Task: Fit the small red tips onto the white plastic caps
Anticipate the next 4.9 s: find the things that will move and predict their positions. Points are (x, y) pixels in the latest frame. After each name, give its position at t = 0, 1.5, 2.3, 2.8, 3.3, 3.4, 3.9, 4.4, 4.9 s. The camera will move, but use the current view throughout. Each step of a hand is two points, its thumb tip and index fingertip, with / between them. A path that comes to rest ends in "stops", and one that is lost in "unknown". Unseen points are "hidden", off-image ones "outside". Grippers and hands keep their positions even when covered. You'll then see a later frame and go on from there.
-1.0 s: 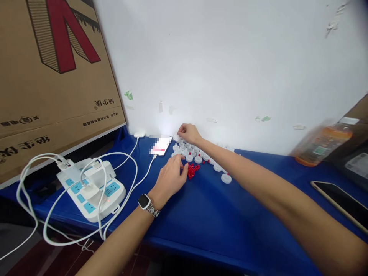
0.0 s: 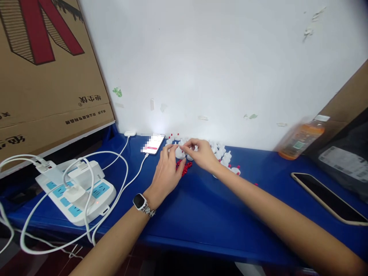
white plastic cap: (180, 153) (181, 162) (190, 168) (176, 149) (175, 142) hidden hidden hidden hidden
white plastic cap: hidden hidden hidden hidden hidden hidden (177, 145) (181, 162) (188, 167)
left hand: (183, 159)/(181, 147) (186, 165)/(185, 162) (195, 172)/(192, 171) (183, 160)/(176, 142) (179, 161)/(176, 163) (179, 162)/(176, 163) (178, 158)/(176, 148) (186, 166)/(185, 160) (193, 172)/(189, 173)
right hand: (181, 146)/(183, 150) (194, 160)/(194, 163) (190, 159)/(198, 166) (178, 143)/(180, 144) (177, 138)/(176, 138) (176, 138)/(174, 135) (179, 141)/(180, 143) (193, 170)/(191, 170) (193, 159)/(197, 164)

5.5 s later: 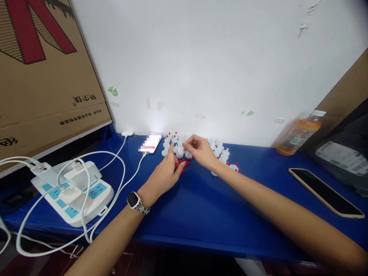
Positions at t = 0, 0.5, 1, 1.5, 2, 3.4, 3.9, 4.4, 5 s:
white plastic cap: (180, 151) (173, 142) hidden hidden hidden hidden hidden hidden hidden
white plastic cap: hidden (166, 145) (166, 142) (178, 157) (173, 157) (183, 162) (166, 141) hidden hidden
left hand: (183, 161)/(179, 149) (173, 161)/(168, 170) (170, 159)/(167, 167) (181, 161)/(181, 154) (178, 160)/(177, 155) (189, 166)/(189, 150) (170, 161)/(166, 164) (169, 159)/(166, 162) (181, 161)/(181, 156)
right hand: (182, 144)/(186, 146) (174, 139)/(174, 140) (166, 139)/(167, 140) (187, 155)/(184, 157) (184, 171)/(184, 172) (187, 157)/(193, 159) (167, 137)/(167, 138) (167, 145)/(169, 145) (181, 150)/(180, 153)

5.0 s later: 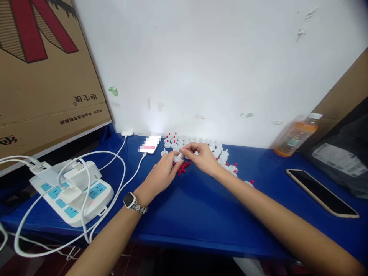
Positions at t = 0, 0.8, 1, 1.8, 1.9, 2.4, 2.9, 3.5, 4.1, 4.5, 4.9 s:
white plastic cap: (178, 157) (183, 164) (184, 165) (168, 145) (167, 146) hidden hidden hidden hidden hidden hidden
white plastic cap: (164, 153) (164, 153) (164, 153) (164, 153) (164, 153) (163, 155) (175, 159) (175, 161) (182, 164) (183, 164) (178, 149)
left hand: (182, 162)/(181, 156) (187, 167)/(186, 164) (189, 169)/(188, 167) (169, 165)/(162, 172) (169, 165)/(162, 172) (165, 164)/(161, 169) (178, 163)/(176, 164) (180, 163)/(177, 166) (187, 167)/(185, 168) (187, 168)/(184, 170) (173, 160)/(167, 155)
right hand: (182, 151)/(181, 154) (191, 157)/(191, 160) (190, 159)/(190, 162) (170, 141)/(171, 142) (168, 143)/(169, 145) (161, 150)/(165, 150) (182, 161)/(180, 162) (186, 166)/(185, 166) (191, 154)/(190, 159) (186, 158)/(189, 164) (179, 146)/(182, 148)

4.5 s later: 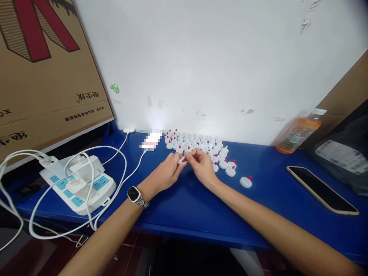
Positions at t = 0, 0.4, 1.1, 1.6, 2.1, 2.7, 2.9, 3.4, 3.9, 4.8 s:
white plastic cap: (181, 159) (176, 146) (174, 142) hidden hidden hidden hidden hidden hidden hidden
white plastic cap: hidden hidden hidden hidden (169, 151) (171, 156) (172, 156) (180, 160) (182, 163) (175, 141)
left hand: (185, 163)/(183, 166) (172, 156)/(167, 151) (173, 160)/(167, 167) (171, 154)/(169, 157) (173, 153)/(170, 148) (176, 157)/(172, 161) (176, 158)/(173, 161) (184, 162)/(182, 165) (188, 168)/(188, 156) (176, 161)/(171, 166)
right hand: (184, 154)/(187, 159) (178, 142)/(180, 144) (175, 142)/(176, 143) (178, 138)/(179, 139) (176, 139)/(176, 141) (183, 167)/(182, 167) (183, 167)/(183, 168) (184, 153)/(187, 155) (184, 160)/(193, 161) (177, 137)/(179, 139)

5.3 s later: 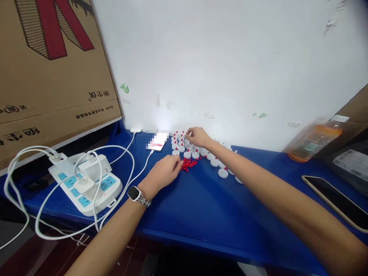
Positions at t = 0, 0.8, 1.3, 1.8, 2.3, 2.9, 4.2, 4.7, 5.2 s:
white plastic cap: (187, 142) (183, 157) (183, 159) (191, 162) (193, 162) (186, 143) hidden hidden hidden
left hand: (183, 162)/(178, 169) (188, 162)/(188, 156) (188, 163)/(188, 160) (196, 167)/(197, 164) (197, 166)/(197, 155) (189, 162)/(189, 163) (187, 159)/(186, 162) (192, 162)/(193, 159) (194, 165)/(194, 161)
right hand: (186, 137)/(186, 137) (191, 165)/(191, 164) (194, 166)/(194, 167) (198, 157)/(197, 160) (200, 157)/(204, 161) (189, 140)/(188, 141) (189, 136)/(189, 137) (198, 153)/(195, 158) (200, 162)/(197, 164)

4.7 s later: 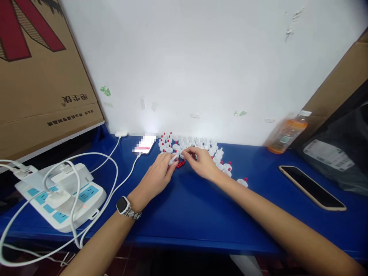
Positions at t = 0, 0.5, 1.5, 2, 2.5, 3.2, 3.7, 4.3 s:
white plastic cap: (174, 158) (174, 163) (177, 163) (180, 168) (176, 143) (171, 139) hidden hidden
white plastic cap: hidden hidden hidden hidden hidden hidden (176, 134) (179, 161)
left hand: (177, 163)/(178, 161) (179, 166)/(180, 162) (182, 167)/(183, 160) (185, 171)/(187, 164) (178, 167)/(168, 144) (177, 168)/(176, 169) (177, 165)/(176, 160) (181, 163)/(182, 167)
right hand: (183, 154)/(181, 159) (186, 162)/(184, 164) (181, 154)/(187, 159) (181, 160)/(189, 164) (179, 139)/(183, 141) (170, 135)/(171, 134) (179, 131)/(178, 132) (195, 181)/(194, 176)

